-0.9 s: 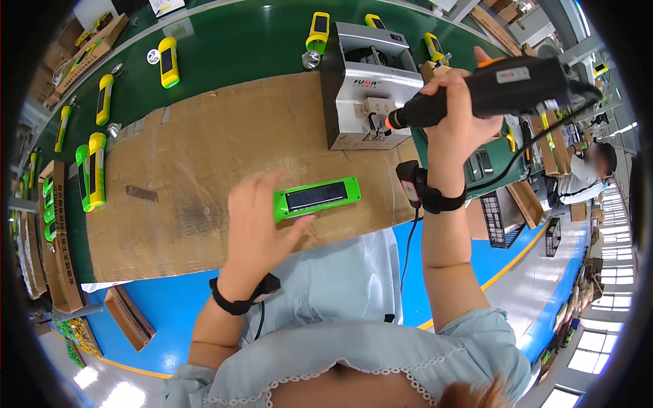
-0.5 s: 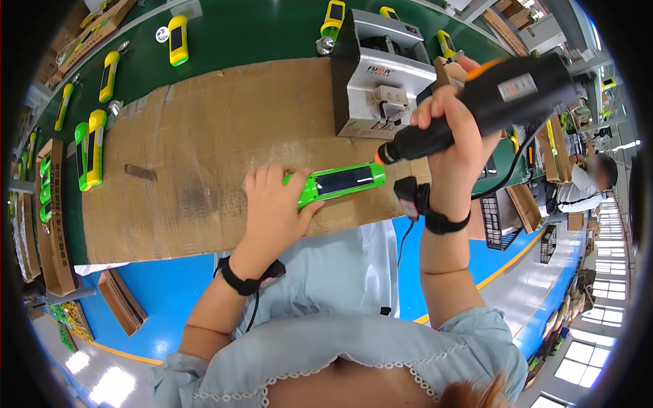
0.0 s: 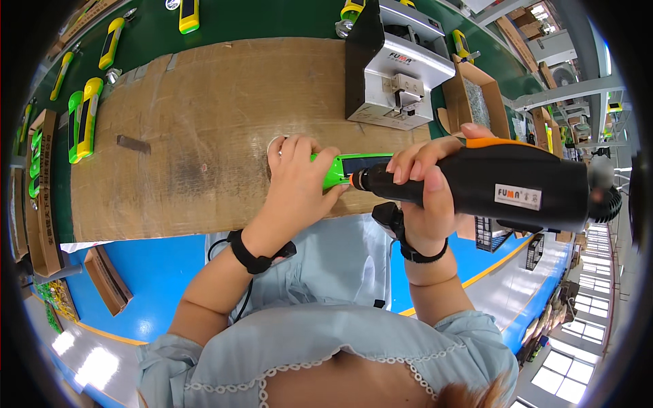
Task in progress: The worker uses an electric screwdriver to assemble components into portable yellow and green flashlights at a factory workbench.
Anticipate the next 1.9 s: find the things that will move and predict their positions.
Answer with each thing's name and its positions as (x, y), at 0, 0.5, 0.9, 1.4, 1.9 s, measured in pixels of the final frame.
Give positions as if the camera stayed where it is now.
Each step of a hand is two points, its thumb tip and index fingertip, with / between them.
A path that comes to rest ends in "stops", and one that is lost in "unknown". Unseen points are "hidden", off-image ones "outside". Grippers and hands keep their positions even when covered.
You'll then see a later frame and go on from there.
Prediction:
black and orange electric screwdriver: (480, 184) (458, 185) (474, 181) (505, 76) (503, 127)
left hand: (337, 186)/(337, 156) (337, 184)/(336, 155) (337, 186)/(334, 155) (329, 191)/(334, 157) (323, 190)/(334, 156)
right hand: (419, 166)/(461, 119) (369, 169)/(410, 134) (402, 167)/(446, 120) (475, 55)/(498, 43) (479, 99)/(507, 77)

